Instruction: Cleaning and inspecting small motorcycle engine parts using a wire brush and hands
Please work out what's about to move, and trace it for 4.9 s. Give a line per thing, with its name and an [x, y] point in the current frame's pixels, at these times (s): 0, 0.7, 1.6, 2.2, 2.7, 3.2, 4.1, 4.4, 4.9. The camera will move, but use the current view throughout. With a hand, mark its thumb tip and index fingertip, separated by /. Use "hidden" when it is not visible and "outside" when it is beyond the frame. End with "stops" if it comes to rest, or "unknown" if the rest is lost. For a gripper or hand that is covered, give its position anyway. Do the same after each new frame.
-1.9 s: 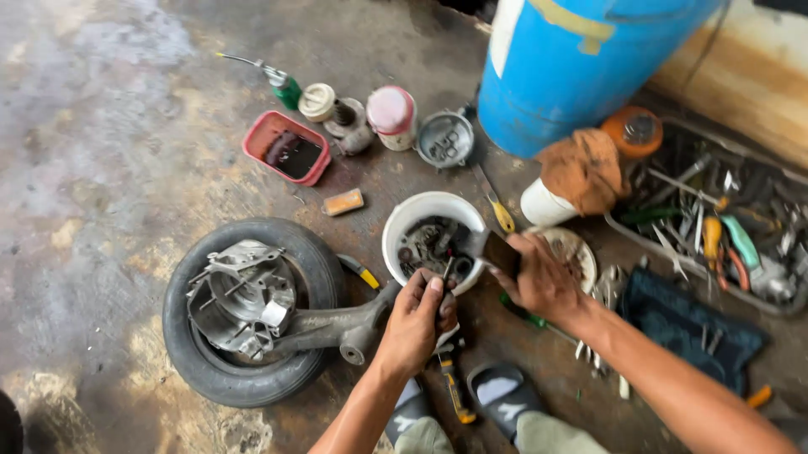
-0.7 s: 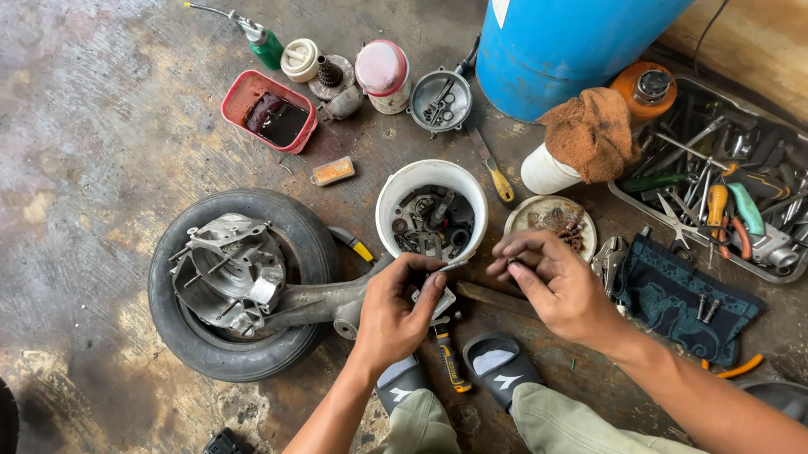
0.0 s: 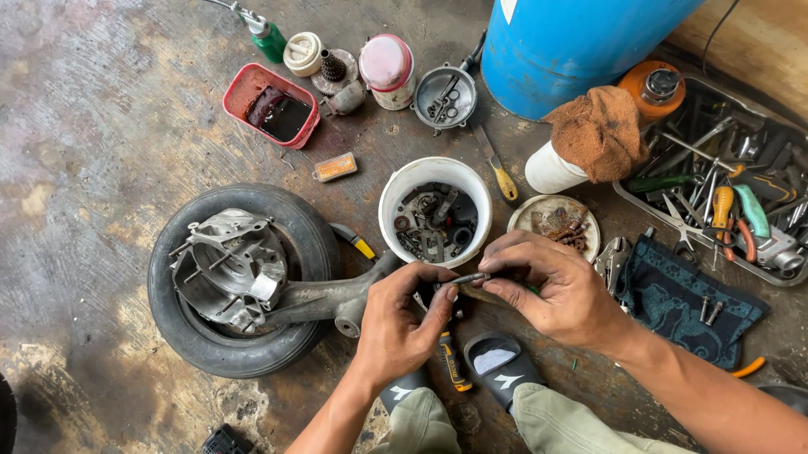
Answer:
small metal bolt: [465, 279] [467, 281] [464, 279] [467, 286] [470, 297] [469, 295] [453, 254] [436, 247] [411, 237]
left hand: [451, 293]/[451, 282] [452, 295]/[453, 284] [453, 288]/[454, 278] [467, 287]/[465, 286] [465, 296]/[466, 302] [466, 296]/[466, 297] [441, 254]/[441, 264] [390, 212]/[397, 223] [386, 225]/[385, 220]
right hand: [491, 291]/[488, 272] [482, 281]/[485, 284] [479, 280]/[484, 286] [479, 279]/[478, 292] [473, 293]/[474, 290] [482, 281]/[491, 303] [464, 258]/[461, 238] [490, 213]/[485, 208] [489, 223]/[475, 223]

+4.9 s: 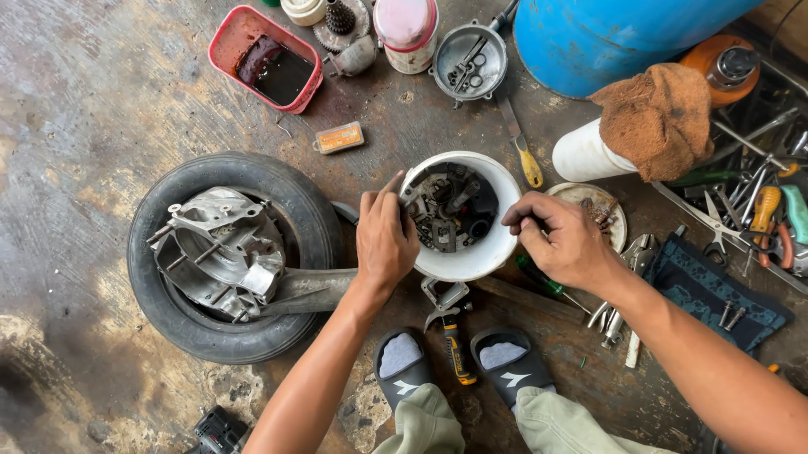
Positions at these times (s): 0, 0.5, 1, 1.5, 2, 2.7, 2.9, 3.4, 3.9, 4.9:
small metal bolt: [434, 233] [409, 220] [410, 222] [411, 218] [412, 216] [410, 211] [410, 209] [411, 208] [414, 207] [395, 198]
left hand: [404, 215]/[404, 210] [404, 228]/[404, 227] [404, 228]/[404, 230] [404, 224]/[404, 224] [408, 223]/[403, 223] [405, 222]/[402, 218] [405, 223]/[401, 217] [405, 220]/[401, 215] [408, 222]/[400, 217] [398, 209]/[392, 173]
right hand: [525, 224]/[509, 224] [507, 227]/[493, 233] [497, 225]/[477, 232] [458, 201]/[459, 200] [458, 218]/[465, 214] [413, 218]/[436, 213] [436, 217]/[449, 210] [441, 201]/[451, 199] [452, 194]/[454, 191] [543, 255]/[528, 248]

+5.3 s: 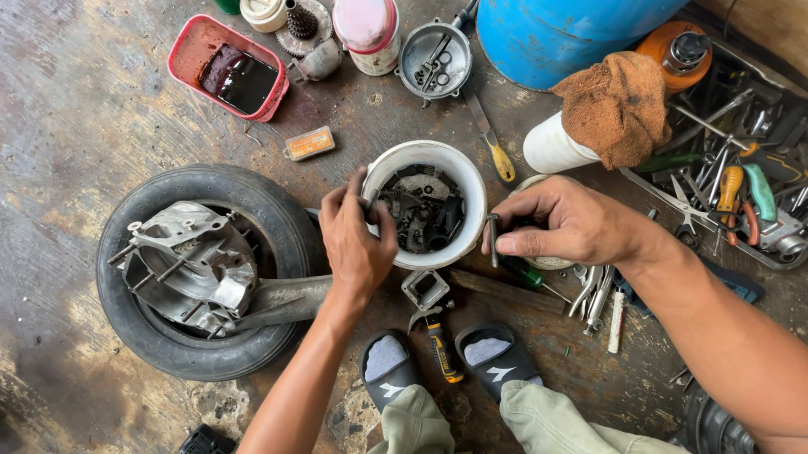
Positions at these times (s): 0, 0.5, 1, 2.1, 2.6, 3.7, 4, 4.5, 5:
wooden-handled wire brush: [490, 286] [490, 286] [490, 286] [510, 213] [493, 224] [502, 222] [493, 230] [540, 205] [550, 192]
small metal bolt: [365, 204] [437, 239] [404, 223] [416, 232] [409, 223] [401, 237] [398, 234] [388, 241] [414, 247]
small metal bolt: [492, 240] [483, 244] [452, 241] [466, 230] hidden [455, 218] [457, 220] [456, 224] [478, 241]
left hand: [378, 205]/[363, 167] [473, 256]/[437, 264] [440, 251]/[419, 248] [456, 247]/[431, 257] [461, 233]/[450, 234] [439, 232]/[421, 261] [448, 232]/[432, 251] [437, 239]/[408, 270] [467, 251]/[430, 274]
right hand: [504, 245]/[488, 240] [505, 261]/[487, 266] [522, 261]/[520, 254] [525, 235]/[509, 234] [495, 238]/[504, 217] [511, 237]/[519, 229] [499, 243]/[508, 236] [546, 217]/[537, 220] [503, 252]/[505, 227]

